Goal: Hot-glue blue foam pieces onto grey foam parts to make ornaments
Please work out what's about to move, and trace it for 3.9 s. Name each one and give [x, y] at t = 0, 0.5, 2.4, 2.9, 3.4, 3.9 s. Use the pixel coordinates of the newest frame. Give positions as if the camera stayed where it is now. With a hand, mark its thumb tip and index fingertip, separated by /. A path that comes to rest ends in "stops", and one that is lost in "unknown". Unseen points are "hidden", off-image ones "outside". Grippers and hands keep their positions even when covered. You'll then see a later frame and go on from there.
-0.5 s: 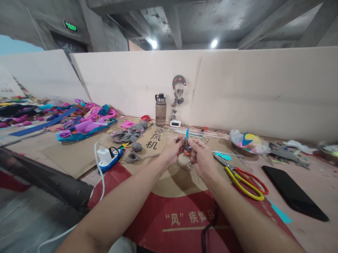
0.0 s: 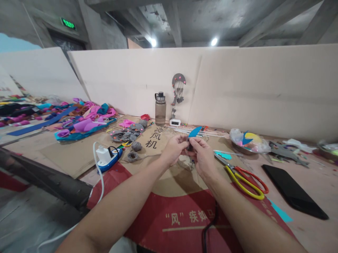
blue and grey foam ornament on a stick: [192, 137] [192, 136] [168, 124] [167, 126] [171, 129] [172, 128]
blue hot glue gun: hidden hidden [197, 141] [204, 132] [192, 134] [189, 134]
left hand: [194, 143]/[191, 140] [191, 138]/[186, 137] [165, 124]/[164, 125] [165, 125]/[164, 128] [169, 127]/[168, 128] [171, 128]/[170, 129]
right hand: [190, 140]/[190, 140] [190, 139]/[191, 141] [196, 148]/[197, 149] [195, 140]/[202, 138] [189, 140]/[189, 137] [187, 142]/[186, 137]

